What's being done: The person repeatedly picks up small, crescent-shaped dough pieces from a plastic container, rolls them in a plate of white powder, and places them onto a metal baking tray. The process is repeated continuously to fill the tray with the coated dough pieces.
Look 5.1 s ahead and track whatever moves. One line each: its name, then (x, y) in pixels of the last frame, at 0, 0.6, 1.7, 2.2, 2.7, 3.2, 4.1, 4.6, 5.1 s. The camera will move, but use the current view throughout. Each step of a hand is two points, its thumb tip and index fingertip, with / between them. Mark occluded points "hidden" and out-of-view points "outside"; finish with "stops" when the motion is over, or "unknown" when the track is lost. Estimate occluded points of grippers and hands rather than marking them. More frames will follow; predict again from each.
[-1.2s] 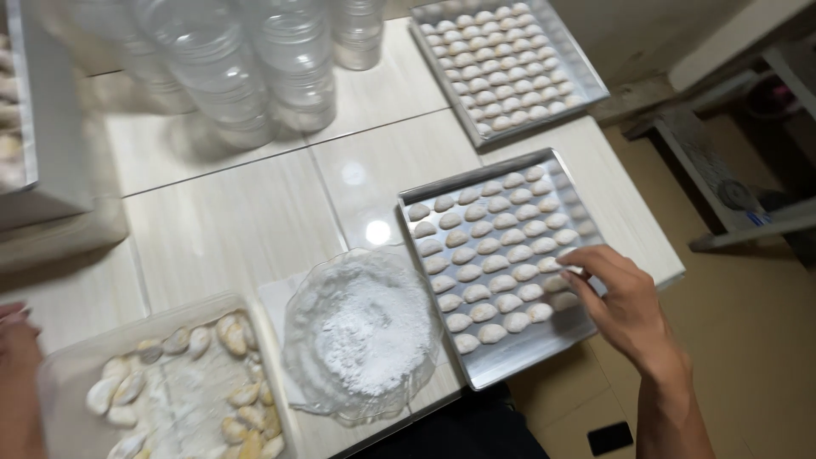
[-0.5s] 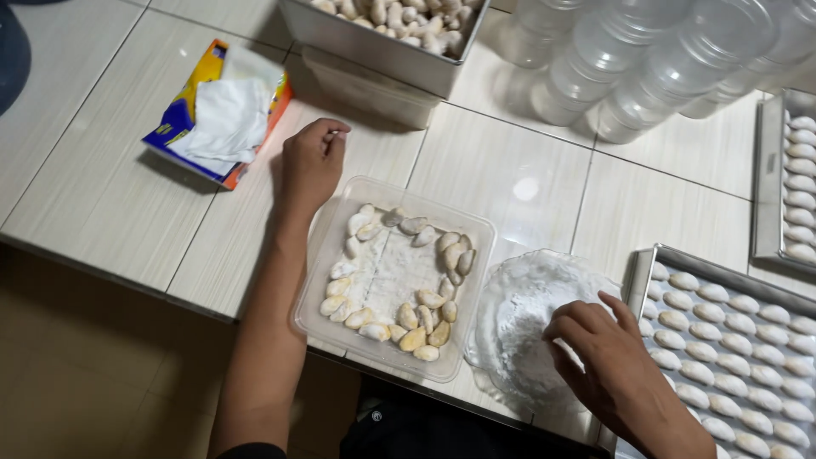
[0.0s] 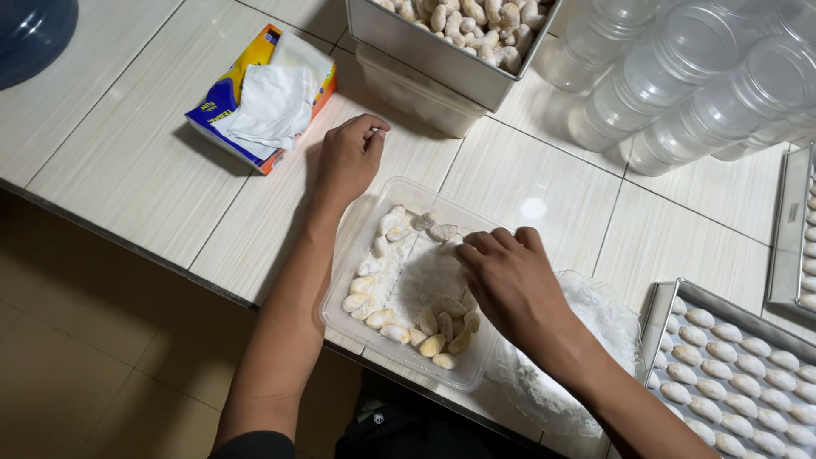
small crescent-shaped dough piece: hidden hidden (453, 255) (589, 350) (570, 371) (585, 368) (549, 381) stops
right hand: (469, 276)/(466, 266) (468, 263)/(457, 259) (459, 280)/(460, 278) (584, 357)/(586, 358) (580, 392)/(574, 372) (601, 389)/(596, 366) (565, 402)/(558, 382) (559, 398)/(557, 383) (565, 401)/(557, 381)

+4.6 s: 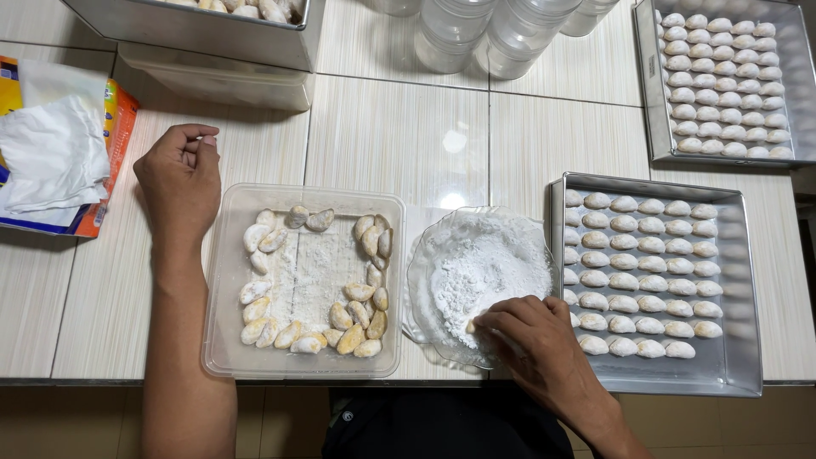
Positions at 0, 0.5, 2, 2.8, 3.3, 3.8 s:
small crescent-shaped dough piece: (473, 326) (473, 325) (487, 304) (500, 301) (503, 303) (664, 320)
left hand: (202, 141)/(214, 138) (203, 141)/(215, 137) (204, 141)/(215, 136) (204, 144)/(213, 133) (205, 142)/(213, 130) (186, 142)/(192, 126)
right hand: (482, 339)/(477, 326) (491, 338)/(478, 323) (520, 320)/(489, 313) (509, 308)/(500, 303) (512, 306)/(499, 301) (660, 333)/(666, 309)

